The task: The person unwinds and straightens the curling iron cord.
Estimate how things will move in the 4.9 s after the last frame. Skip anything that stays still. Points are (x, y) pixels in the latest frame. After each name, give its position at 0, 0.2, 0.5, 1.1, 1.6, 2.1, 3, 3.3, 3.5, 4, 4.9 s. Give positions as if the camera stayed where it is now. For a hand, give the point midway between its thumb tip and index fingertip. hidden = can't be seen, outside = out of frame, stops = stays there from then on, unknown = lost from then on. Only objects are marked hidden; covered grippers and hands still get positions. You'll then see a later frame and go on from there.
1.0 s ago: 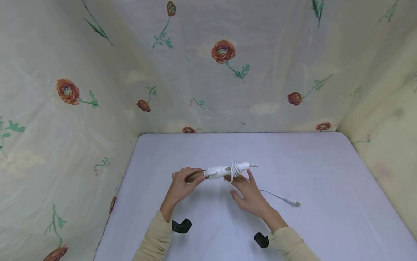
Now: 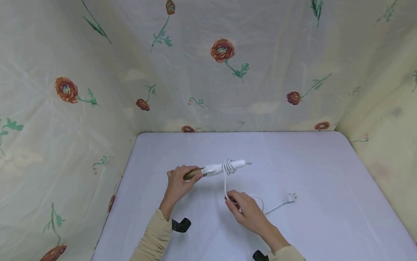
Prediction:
white and gold curling iron with cord: (214, 170) (214, 171) (214, 172) (217, 176) (217, 179) (217, 182) (217, 183) (217, 183) (217, 184) (217, 184) (216, 178)
left hand: (210, 169) (210, 170) (210, 171) (213, 173) (213, 175) (214, 177) (213, 180) (214, 179) (213, 180) (213, 180) (211, 175)
right hand: (232, 195) (233, 195) (233, 196) (236, 194) (238, 185) (244, 171) (248, 165) (250, 165) (250, 167) (250, 169) (248, 180)

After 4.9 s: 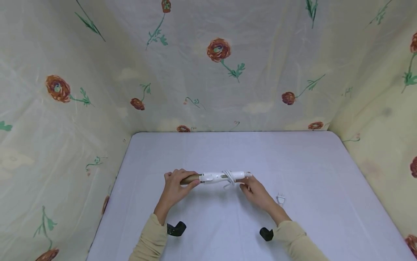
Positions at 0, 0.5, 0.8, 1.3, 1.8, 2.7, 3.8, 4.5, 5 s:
right hand: (244, 179) (234, 193) (233, 193) (237, 195) (237, 198) (242, 193) (248, 174) (250, 161) (247, 159)

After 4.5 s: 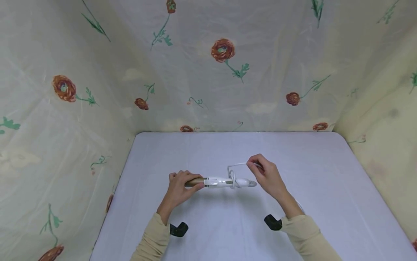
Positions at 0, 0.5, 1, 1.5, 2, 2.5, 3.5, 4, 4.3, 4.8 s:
white and gold curling iron with cord: (216, 182) (217, 183) (216, 181) (216, 179) (216, 177) stops
right hand: (253, 162) (251, 159) (251, 162) (251, 172) (248, 182) (241, 188) (241, 193) stops

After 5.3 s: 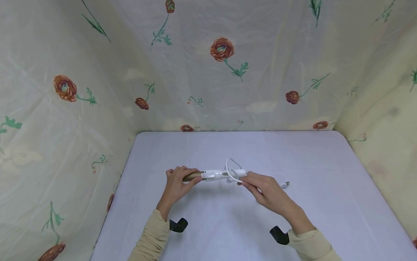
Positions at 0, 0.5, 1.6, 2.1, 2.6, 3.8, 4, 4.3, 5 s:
white and gold curling iron with cord: (214, 175) (216, 179) (217, 184) (218, 179) (217, 174) (217, 172) (216, 172) (216, 172) (218, 176)
right hand: (246, 180) (250, 169) (248, 166) (245, 174) (243, 181) (236, 187) (236, 188) (235, 190) (241, 188)

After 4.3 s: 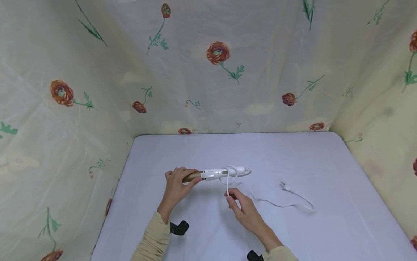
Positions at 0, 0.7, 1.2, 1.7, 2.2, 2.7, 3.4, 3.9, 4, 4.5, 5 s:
white and gold curling iron with cord: (214, 174) (216, 179) (218, 182) (218, 185) (217, 188) (217, 187) (215, 180) (214, 177) (214, 178) (214, 179) (214, 182)
left hand: (209, 173) (211, 175) (212, 178) (213, 179) (212, 182) (211, 181) (209, 176) stops
right hand: (233, 192) (239, 190) (246, 180) (247, 172) (246, 171) (244, 174) (245, 185) (241, 196) (241, 197) (243, 193) (249, 178)

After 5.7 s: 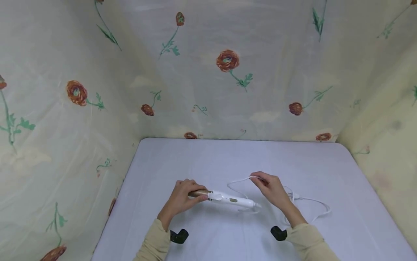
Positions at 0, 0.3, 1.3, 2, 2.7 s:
white and gold curling iron with cord: (222, 198) (221, 197) (215, 177) (221, 175) (222, 175)
left hand: (216, 190) (214, 189) (211, 175) (217, 172) (219, 169)
right hand: (256, 175) (253, 178) (248, 205) (241, 226) (247, 218)

